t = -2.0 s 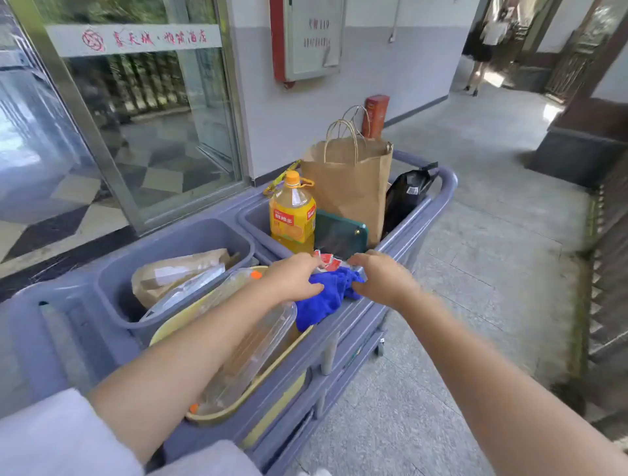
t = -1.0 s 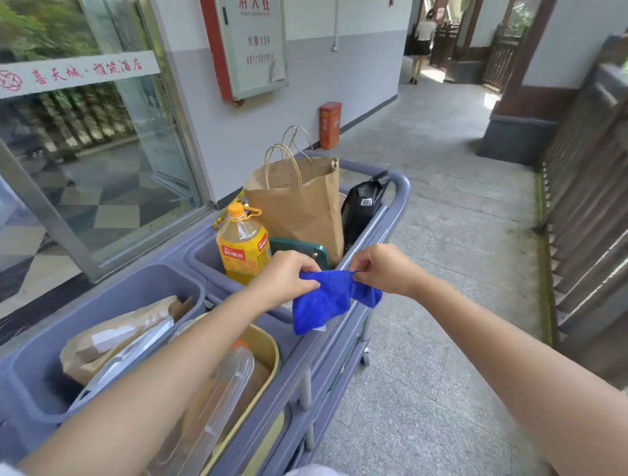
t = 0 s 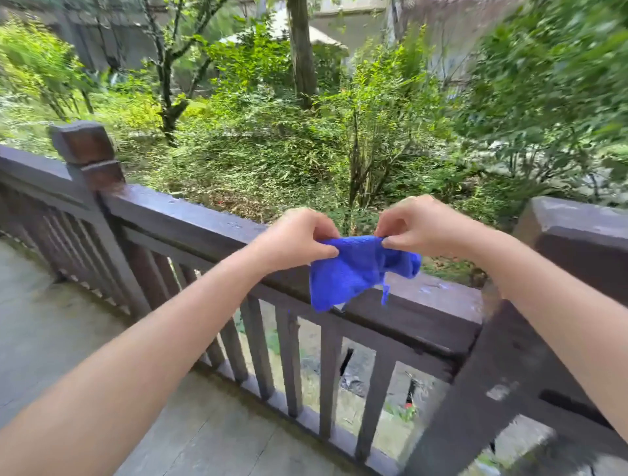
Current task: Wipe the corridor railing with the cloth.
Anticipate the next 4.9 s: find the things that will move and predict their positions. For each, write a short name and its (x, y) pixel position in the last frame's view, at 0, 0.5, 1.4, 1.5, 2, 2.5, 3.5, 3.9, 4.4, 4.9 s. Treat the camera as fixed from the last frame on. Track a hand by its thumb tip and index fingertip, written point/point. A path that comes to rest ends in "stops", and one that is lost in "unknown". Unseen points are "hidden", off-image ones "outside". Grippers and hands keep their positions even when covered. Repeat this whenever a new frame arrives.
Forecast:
blue cloth: (356, 269) (440, 274) (418, 283) (390, 273) (418, 284) (382, 271) (239, 227) (240, 229) (196, 212) (200, 216)
left hand: (332, 251)/(336, 251) (422, 255)/(425, 255) (418, 300)/(414, 263) (388, 289)/(383, 253) (418, 284)/(417, 258) (403, 279)/(414, 268) (247, 232)/(258, 226) (249, 234)/(262, 226) (201, 214)/(216, 210) (205, 217)/(218, 215)
right hand: (387, 242)/(379, 243) (478, 241)/(464, 243) (421, 280)/(438, 261) (389, 270)/(404, 251) (428, 288)/(438, 267) (432, 290)/(449, 276) (308, 251)/(329, 241) (263, 237)/(280, 227) (249, 230)/(268, 222) (226, 225)/(239, 214)

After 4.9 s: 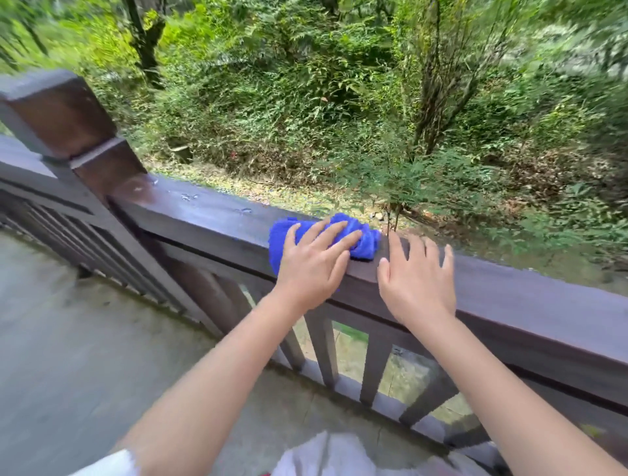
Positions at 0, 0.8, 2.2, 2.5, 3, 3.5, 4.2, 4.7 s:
blue cloth: (322, 240) (172, 197) (138, 202) (141, 202) (94, 235) (4, 244) outside (3, 169)
left hand: (345, 251)/(355, 236) (195, 202)/(206, 187) (130, 212)/(123, 184) (126, 216)/(128, 190) (77, 238)/(88, 214) outside outside outside
right hand: (384, 259)/(395, 231) (220, 211)/(241, 193) (135, 206)/(137, 176) (141, 213)/(146, 195) (112, 220)/(113, 219) (20, 228)/(1, 219) outside (13, 157)/(18, 153)

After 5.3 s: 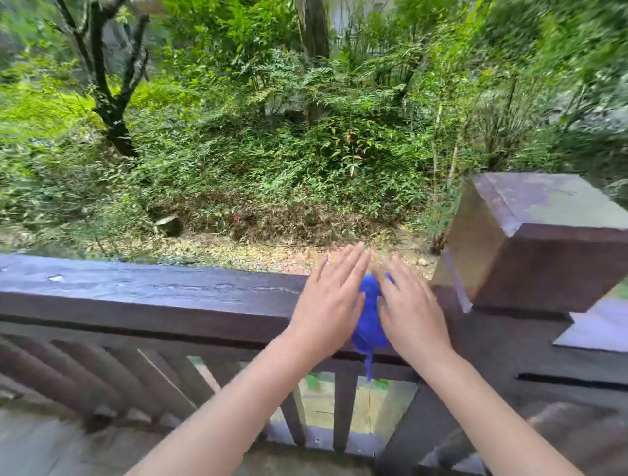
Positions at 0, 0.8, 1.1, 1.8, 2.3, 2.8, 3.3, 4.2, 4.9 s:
blue cloth: (368, 310) (298, 298) (287, 294) (149, 282) (184, 284) (78, 277) (81, 281) outside outside
left hand: (359, 289)/(362, 252) (307, 281)/(308, 258) (318, 288)/(307, 255) (159, 277)/(162, 250) (203, 286)/(211, 265) (97, 275)/(102, 253) (99, 284)/(106, 263) outside/(1, 250) outside
right hand: (384, 296)/(376, 265) (324, 290)/(329, 261) (343, 296)/(345, 268) (261, 285)/(290, 263) (259, 284)/(284, 263) (141, 281)/(174, 256) (124, 281)/(141, 258) outside/(28, 258) outside

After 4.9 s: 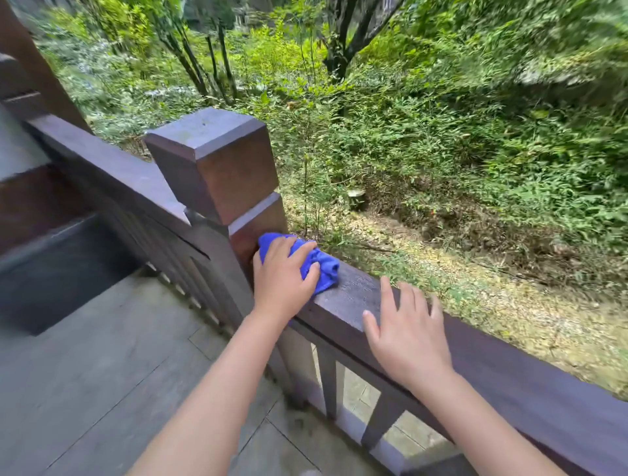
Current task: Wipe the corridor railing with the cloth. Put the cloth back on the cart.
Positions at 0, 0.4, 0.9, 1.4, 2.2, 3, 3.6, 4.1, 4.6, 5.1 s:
blue cloth: (299, 261) (348, 286) (334, 297) (333, 316) outside hidden hidden hidden hidden hidden
left hand: (314, 262)/(313, 244) (370, 292)/(367, 265) (325, 299)/(332, 266) (317, 320)/(324, 296) outside unknown
right hand: (366, 308)/(386, 271) (404, 299)/(403, 258) (334, 313)/(340, 279) (350, 328)/(340, 305) outside unknown

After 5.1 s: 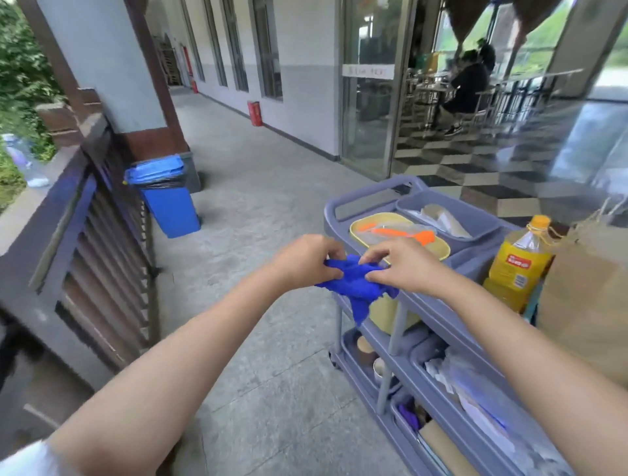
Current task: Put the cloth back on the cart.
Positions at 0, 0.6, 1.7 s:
blue cloth: (355, 282) (359, 197) (439, 231)
left hand: (335, 271)/(335, 266) (349, 189)/(352, 185) (442, 221)/(446, 221)
right hand: (370, 276)/(360, 272) (370, 193)/(365, 190) (447, 233)/(454, 230)

